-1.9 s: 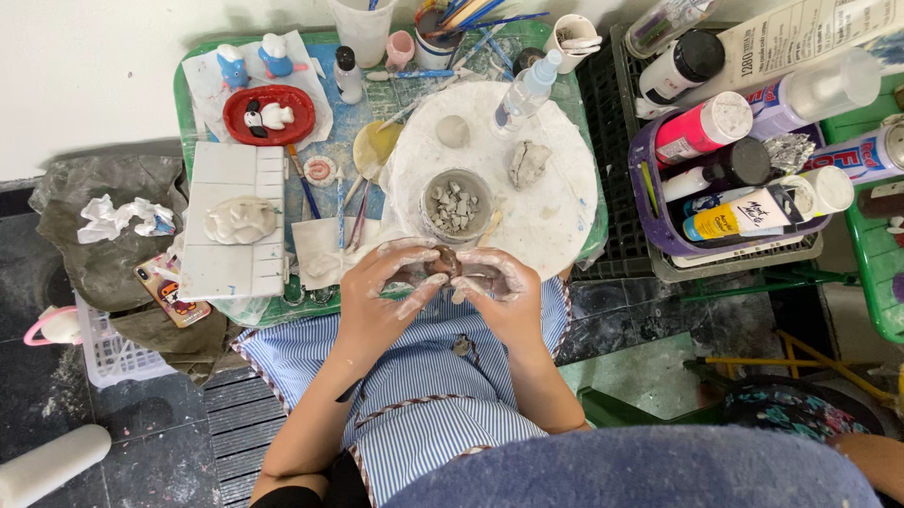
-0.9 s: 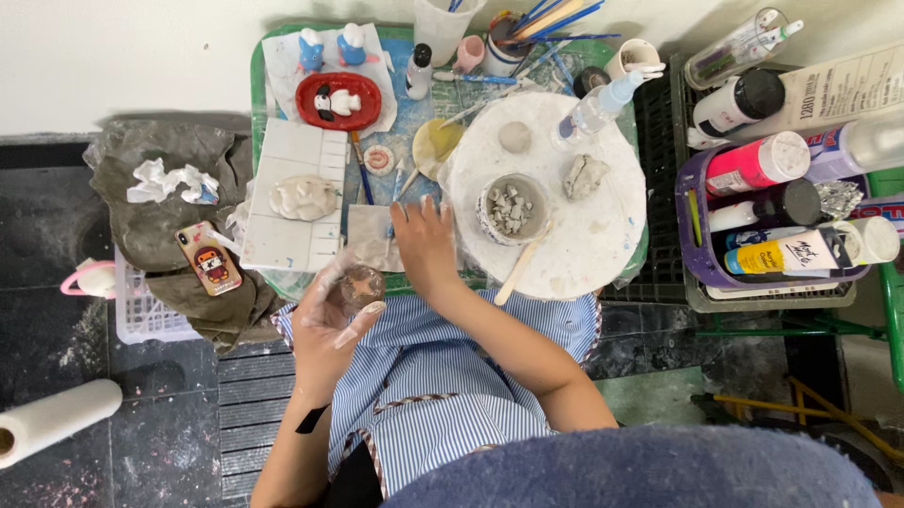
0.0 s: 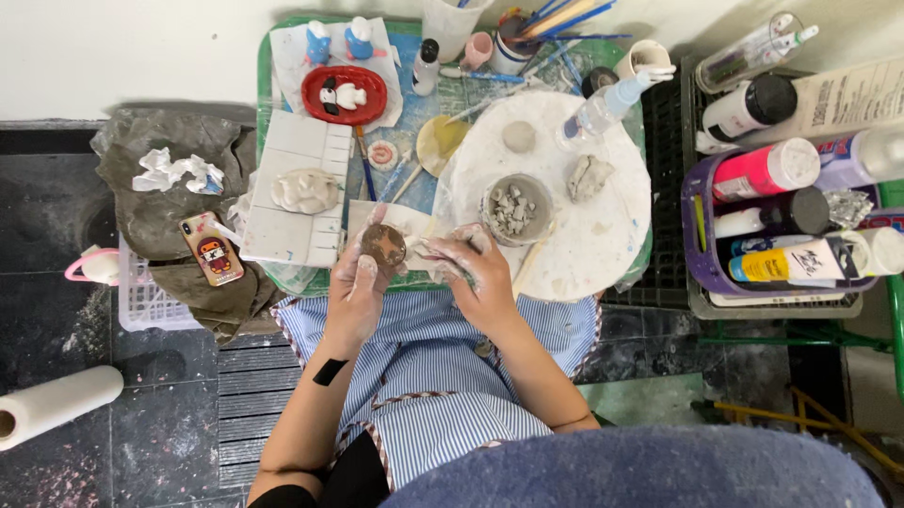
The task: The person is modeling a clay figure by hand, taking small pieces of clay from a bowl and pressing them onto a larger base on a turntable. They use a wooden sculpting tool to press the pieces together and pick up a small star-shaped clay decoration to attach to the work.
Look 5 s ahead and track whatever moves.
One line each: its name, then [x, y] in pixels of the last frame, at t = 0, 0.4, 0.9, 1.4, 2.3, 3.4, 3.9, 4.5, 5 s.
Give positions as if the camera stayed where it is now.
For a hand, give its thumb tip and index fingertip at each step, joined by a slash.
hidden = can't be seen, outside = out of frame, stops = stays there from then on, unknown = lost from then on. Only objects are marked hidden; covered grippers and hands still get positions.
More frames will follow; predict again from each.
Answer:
round brown mold with star-shaped clay: [383, 247] [414, 253] [431, 263] [423, 261] [473, 277] [463, 269] [459, 265] [426, 243] [432, 236]
thin pink sculpting tool: [441, 257] [465, 278] [489, 274] [507, 283] [529, 295] [526, 282] [509, 277] [465, 250] [469, 244]
left hand: [369, 256]/[377, 214] [408, 266]/[413, 229] [425, 276]/[428, 238] [406, 265]/[425, 235] [455, 285]/[478, 258] [451, 273]/[466, 249] [448, 275]/[459, 243] [415, 254]/[407, 232] [424, 245]/[412, 225]
right hand: [453, 272]/[438, 243] [461, 280]/[468, 262] [472, 267]/[482, 259] [499, 287]/[499, 274] [511, 301]/[512, 281] [514, 290]/[515, 273] [488, 288]/[501, 259] [449, 253]/[448, 237] [452, 241]/[458, 226]

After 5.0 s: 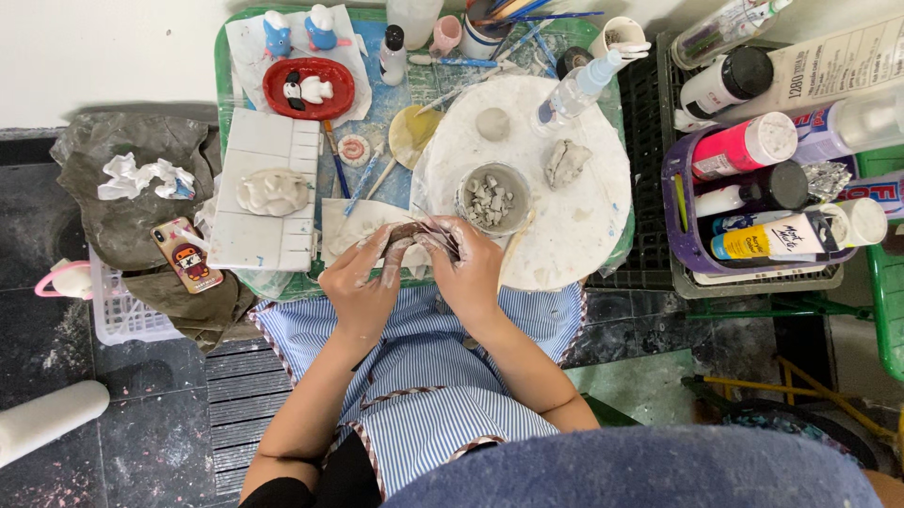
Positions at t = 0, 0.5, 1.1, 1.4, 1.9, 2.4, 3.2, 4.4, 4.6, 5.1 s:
round brown mold with star-shaped clay: [407, 233] [411, 245] [345, 238] [366, 219] [453, 247] [484, 284] [468, 280] [468, 272] [471, 274] [475, 266]
thin pink sculpting tool: [444, 240] [448, 248] [391, 226] [392, 228] stops
left hand: [399, 243]/[384, 223] [397, 258]/[400, 238] [339, 249]/[322, 229] [357, 224]/[356, 202] [435, 260]/[439, 231] [454, 317]/[450, 298] [444, 279]/[449, 264] [456, 288]/[457, 259] [455, 285]/[455, 262] [460, 278]/[456, 256]
right hand: [428, 236]/[433, 221] [434, 256]/[427, 232] [401, 257]/[389, 221] [402, 273]/[395, 240] [467, 261]/[459, 232] [488, 292]/[477, 272] [478, 291]/[472, 267] [478, 285]/[474, 260] [482, 282]/[480, 259] [482, 274]/[482, 254]

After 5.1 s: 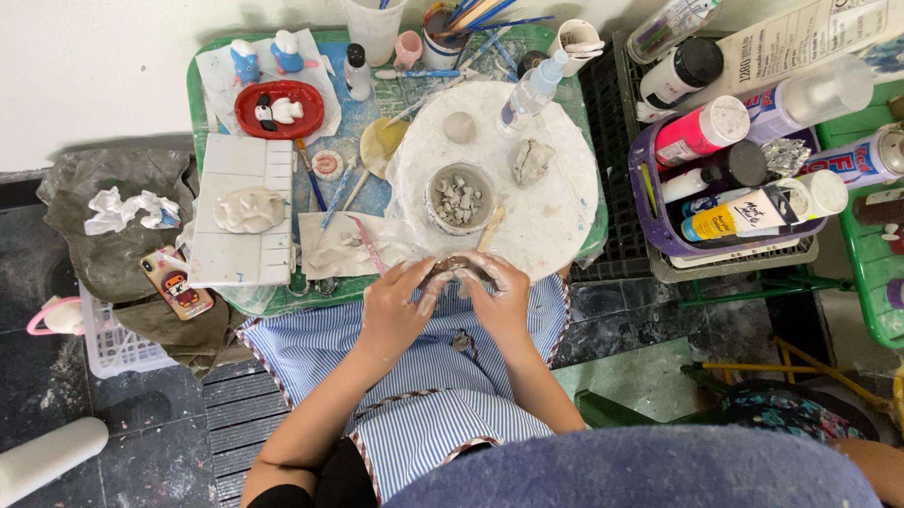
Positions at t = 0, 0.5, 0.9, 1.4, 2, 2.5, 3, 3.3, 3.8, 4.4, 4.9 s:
round brown mold with star-shaped clay: [455, 267] [455, 278] [455, 279] [450, 270] [449, 269] [455, 273] [456, 273] [458, 265] [457, 274] [457, 288] [458, 282]
left hand: [439, 279]/[434, 258] [452, 282]/[445, 291] [452, 289]/[441, 301] [442, 277]/[448, 275] [444, 286]/[450, 268] [437, 286]/[444, 259] [439, 283]/[442, 257] [442, 288]/[443, 248] [446, 283]/[432, 268] [445, 294]/[446, 276] [445, 287]/[447, 269]
right hand: [463, 274]/[461, 254] [469, 266]/[447, 279] [471, 267]/[447, 276] [459, 273]/[453, 276] [463, 280]/[459, 265] [474, 280]/[472, 267] [469, 284]/[471, 263] [464, 289]/[471, 276] [465, 286]/[461, 267] [465, 293]/[465, 274] [471, 281]/[471, 271]

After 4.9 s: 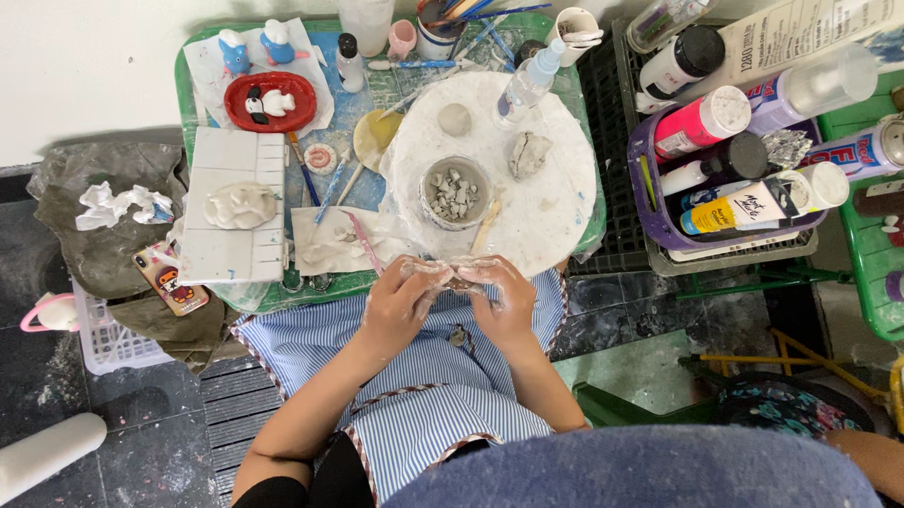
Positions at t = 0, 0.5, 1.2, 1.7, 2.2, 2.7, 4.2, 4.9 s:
round brown mold with star-shaped clay: [455, 282] [458, 274] hidden hidden hidden [506, 251] outside hidden
left hand: [442, 288]/[444, 270] [445, 299]/[452, 285] [462, 261]/[457, 264] [465, 252]/[453, 269] [461, 245]/[463, 267] [465, 242]/[464, 238] outside outside
right hand: [468, 281]/[468, 271] [480, 278]/[466, 257] [475, 272]/[472, 263] [473, 264]/[466, 260] [486, 262]/[464, 274] [512, 244]/[493, 249] [593, 13]/[597, 3] outside

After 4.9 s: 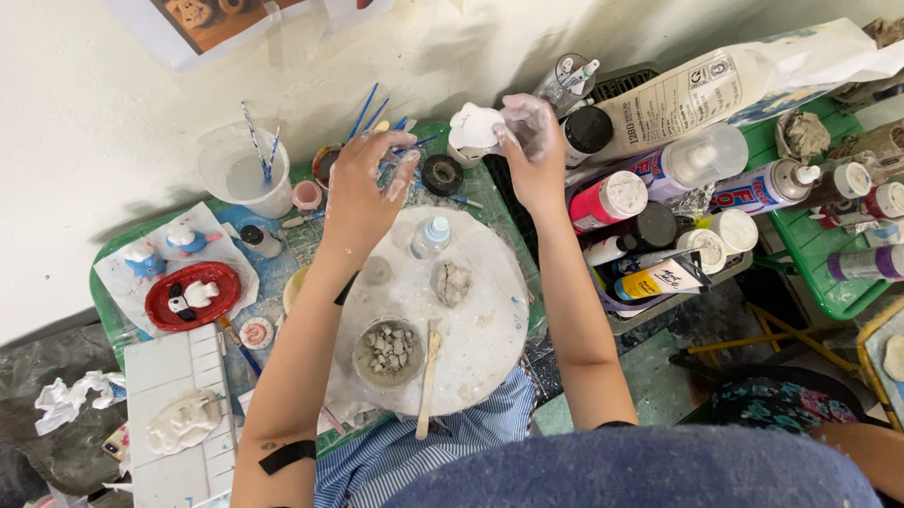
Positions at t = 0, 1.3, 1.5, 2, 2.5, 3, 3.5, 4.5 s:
round white mold: [476, 127] [410, 447] [417, 449] [413, 423] [404, 417] [411, 434] [404, 414] [418, 375]
small white and pink mold: hidden [372, 477] [371, 489] [388, 490] [382, 480] [398, 479] [401, 468] [407, 462]
left hand: [412, 158]/[407, 141] [387, 455]/[379, 447] [385, 459]/[375, 452] [395, 470]/[380, 465] [387, 462]/[373, 458] [402, 453]/[391, 449] [394, 454]/[399, 443] [396, 471]/[401, 457]
right hand: [499, 132]/[509, 107] [416, 434]/[409, 426] [412, 442]/[409, 435] [415, 431]/[407, 414] [413, 432]/[411, 397] [421, 428]/[400, 395] [421, 409]/[409, 386] [434, 359]/[427, 343]

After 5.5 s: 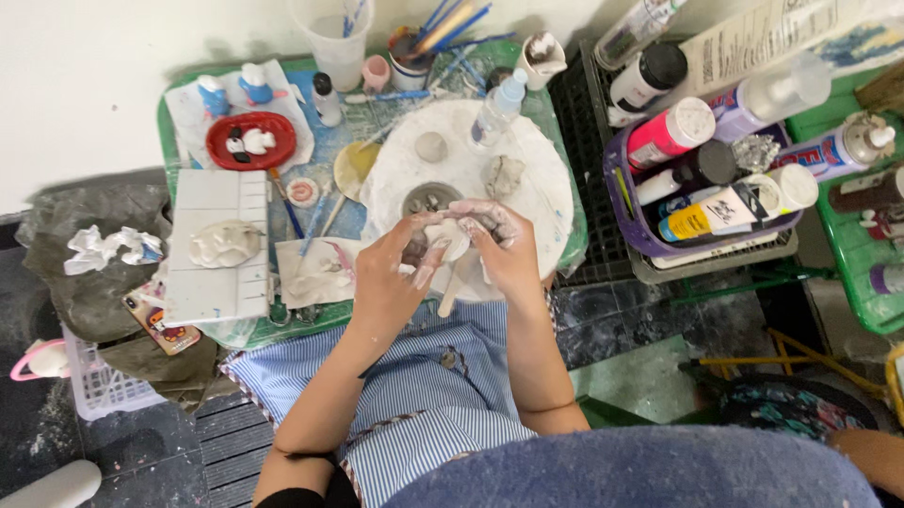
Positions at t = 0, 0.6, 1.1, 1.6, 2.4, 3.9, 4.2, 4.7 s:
round white mold: [446, 240] [423, 252] [397, 246] [402, 248] [450, 202] [468, 199] stops
left hand: [443, 248]/[435, 217] [417, 259]/[406, 230] [392, 249]/[380, 229] [391, 253]/[382, 223] [432, 213]/[428, 193] [436, 230]/[422, 213] [427, 219]/[423, 199] [424, 219]/[437, 196]
right hand: [468, 223]/[459, 209] [453, 249]/[453, 232] [437, 297]/[432, 290] [437, 314]/[428, 307] [470, 207]/[467, 185] [479, 197]/[478, 177] stops

